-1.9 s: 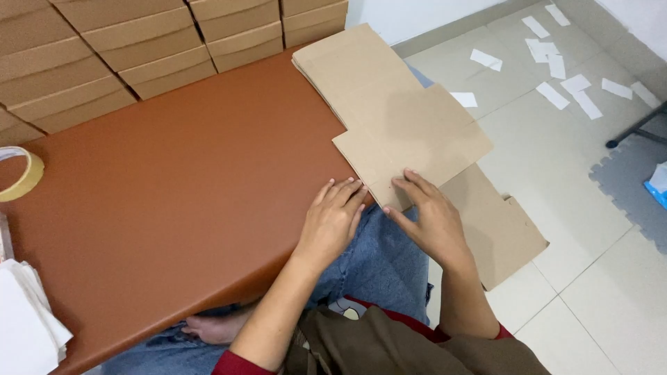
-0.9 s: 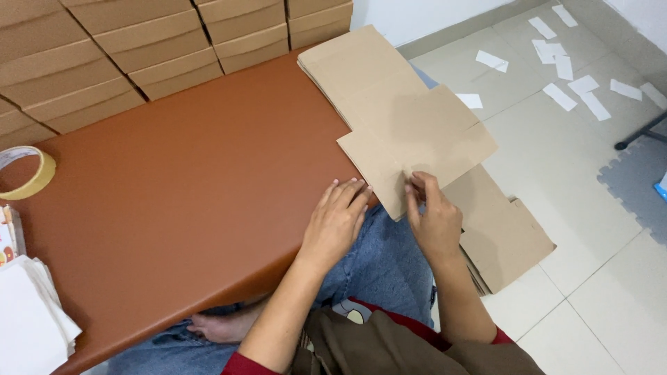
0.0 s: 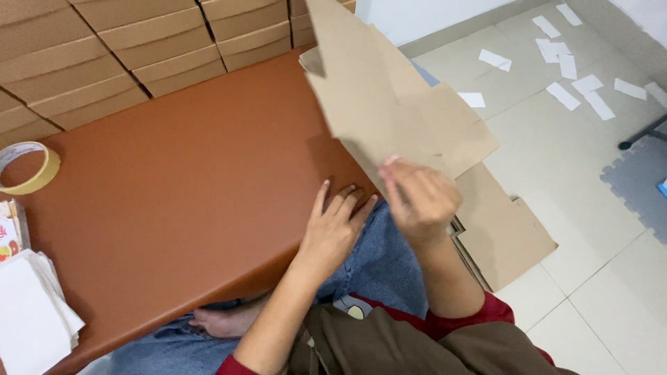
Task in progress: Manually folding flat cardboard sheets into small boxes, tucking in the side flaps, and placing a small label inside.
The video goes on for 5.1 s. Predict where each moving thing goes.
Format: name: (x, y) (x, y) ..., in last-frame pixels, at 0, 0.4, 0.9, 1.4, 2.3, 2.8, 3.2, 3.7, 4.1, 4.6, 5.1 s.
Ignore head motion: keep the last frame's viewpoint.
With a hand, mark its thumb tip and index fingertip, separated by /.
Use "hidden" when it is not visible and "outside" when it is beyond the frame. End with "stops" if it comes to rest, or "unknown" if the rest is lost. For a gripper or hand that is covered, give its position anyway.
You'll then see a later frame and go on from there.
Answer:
brown cardboard box blank: (373, 99) (297, 172) (213, 213) (224, 193) (224, 193) (218, 214) (218, 208) (229, 206) (242, 196) (228, 204) (233, 212)
left hand: (362, 221)/(372, 199) (239, 303)/(184, 270) (188, 325)/(182, 318) (193, 273)/(177, 262) (241, 310)/(176, 261) (144, 296)/(65, 292) (246, 268)/(217, 239) (241, 249)/(213, 222) (192, 194)/(162, 173) (250, 264)/(222, 232) (242, 248)/(207, 219)
right hand: (384, 169)/(387, 170) (265, 268)/(266, 264) (296, 267)/(289, 259) (303, 235)/(289, 221) (301, 260)/(286, 210) (317, 241)/(308, 228) (289, 228)/(291, 200) (273, 269)/(254, 254) (267, 266)/(250, 250) (268, 272)/(250, 252) (289, 262)/(288, 227)

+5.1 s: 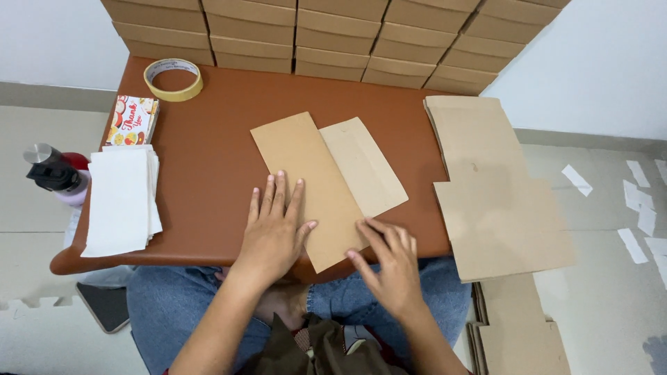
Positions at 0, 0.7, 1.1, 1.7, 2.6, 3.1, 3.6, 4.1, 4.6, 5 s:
brown cardboard box blank: (323, 185) (316, 188) (318, 189) (316, 190) (299, 186) (298, 186) (280, 178) (279, 175) (285, 165) (305, 124)
left hand: (314, 219)/(296, 181) (322, 222)/(318, 189) (329, 231)/(323, 194) (327, 271)/(344, 219) (271, 240)/(252, 199) (276, 239)/(282, 197) (281, 237)/(292, 204) (283, 230)/(292, 191) (310, 238)/(312, 197) (313, 194)/(321, 155)
right hand: (349, 251)/(361, 221) (343, 241)/(356, 207) (347, 166)/(360, 144) (358, 239)/(369, 218) (353, 196)/(350, 174) (334, 239)/(338, 209) (302, 141)/(300, 125) (321, 244)/(331, 176) (354, 152)/(348, 143) (359, 131)/(369, 133)

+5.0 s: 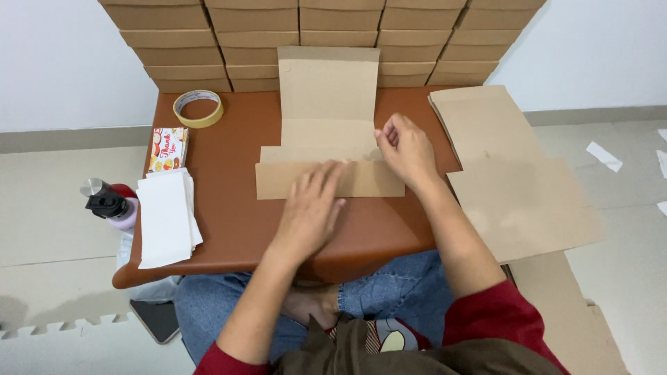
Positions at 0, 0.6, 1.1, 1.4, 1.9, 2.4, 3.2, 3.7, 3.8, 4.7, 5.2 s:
brown cardboard box blank: (328, 135) (336, 157) (334, 158) (334, 160) (333, 159) (328, 164) (334, 177) (341, 188) stops
left hand: (341, 200)/(346, 163) (310, 246)/(327, 233) (349, 238)/(341, 208) (349, 245)/(357, 223) (354, 231)/(353, 227) (358, 230)/(351, 187) (371, 251)/(367, 218) (379, 264)/(375, 231) stops
right hand: (378, 138)/(388, 139) (420, 220)/(408, 217) (379, 251)/(377, 227) (372, 253)/(369, 224) (378, 223)/(381, 199) (376, 228)/(368, 193) (379, 195)/(366, 173) (385, 208)/(372, 178) (382, 205)/(366, 174) (373, 165)/(368, 133) (372, 123)/(368, 109)

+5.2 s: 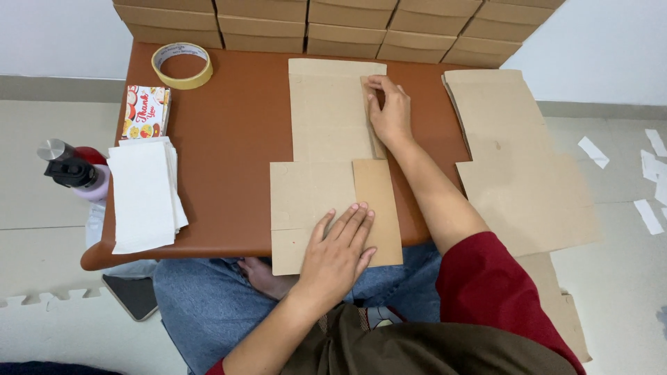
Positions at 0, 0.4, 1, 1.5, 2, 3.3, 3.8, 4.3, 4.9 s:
brown cardboard box blank: (335, 165) (334, 166) (336, 164) (336, 161) (339, 131) (344, 123) (348, 122) (350, 121) (348, 163)
left hand: (377, 250)/(373, 213) (376, 249)/(368, 210) (375, 247)/(369, 208) (389, 270)/(367, 207) (388, 221)/(365, 173) (336, 218)/(331, 182) (316, 192)/(290, 151) (344, 185)/(333, 148) (339, 198)/(326, 168)
right hand: (372, 96)/(369, 80) (370, 94)/(371, 75) (370, 86)/(364, 57) (380, 71)/(377, 63) (386, 58)/(394, 36) (360, 230)/(353, 201) (358, 229)/(352, 203) (358, 229)/(352, 204) (371, 271)/(361, 249)

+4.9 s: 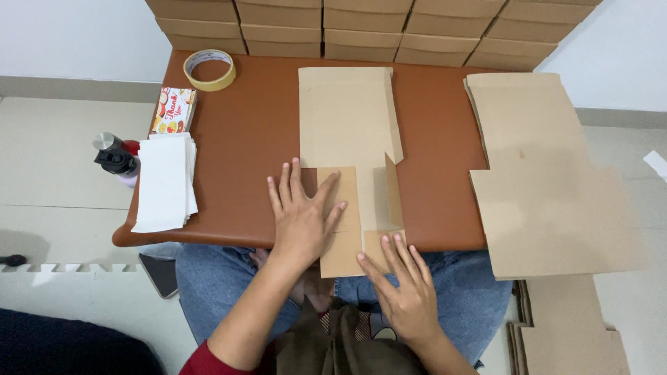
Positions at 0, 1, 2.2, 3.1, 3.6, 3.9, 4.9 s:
brown cardboard box blank: (354, 170) (358, 171) (362, 163) (325, 170) (321, 165) stops
left hand: (344, 204)/(334, 174) (335, 164)/(330, 142) (335, 108)/(319, 89) (366, 224)/(375, 215) (376, 230)/(372, 236) (383, 234)/(378, 246) (384, 234)/(380, 244)
right hand: (371, 280)/(361, 256) (380, 279)/(363, 256) (417, 259)/(399, 247) (431, 246)/(434, 249) (403, 225)/(402, 225) (397, 220)/(393, 223) (396, 222)/(394, 224)

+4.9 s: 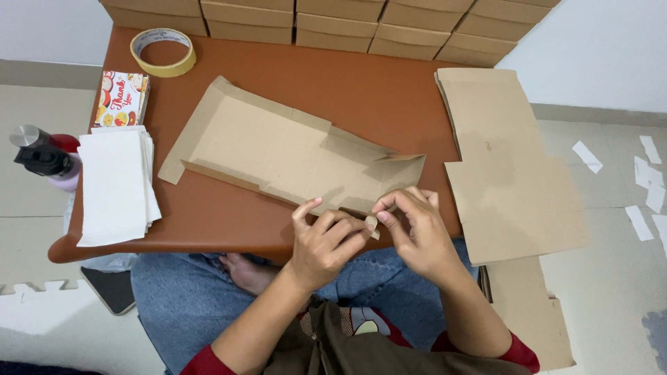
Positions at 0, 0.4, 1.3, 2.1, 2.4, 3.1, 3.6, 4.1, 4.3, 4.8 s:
brown cardboard box blank: (297, 160) (298, 159) (307, 159) (314, 148) (312, 148) (313, 150) (313, 147) stops
left hand: (370, 227)/(364, 237) (370, 222)/(360, 234) (334, 240)/(340, 245) (315, 228)/(306, 226) (310, 226)/(305, 219) (302, 233)/(299, 227) (302, 228)/(298, 224) (305, 228)/(305, 225) (310, 236)/(305, 229) (306, 227)/(299, 224)
right hand: (378, 214)/(377, 216) (386, 216)/(379, 218) (434, 189)/(410, 189) (348, 244)/(357, 204) (332, 222)/(332, 224) (315, 228)/(316, 238) (317, 223)/(315, 230) (315, 223)/(313, 230) (319, 225)/(318, 229) (310, 219)/(316, 221)

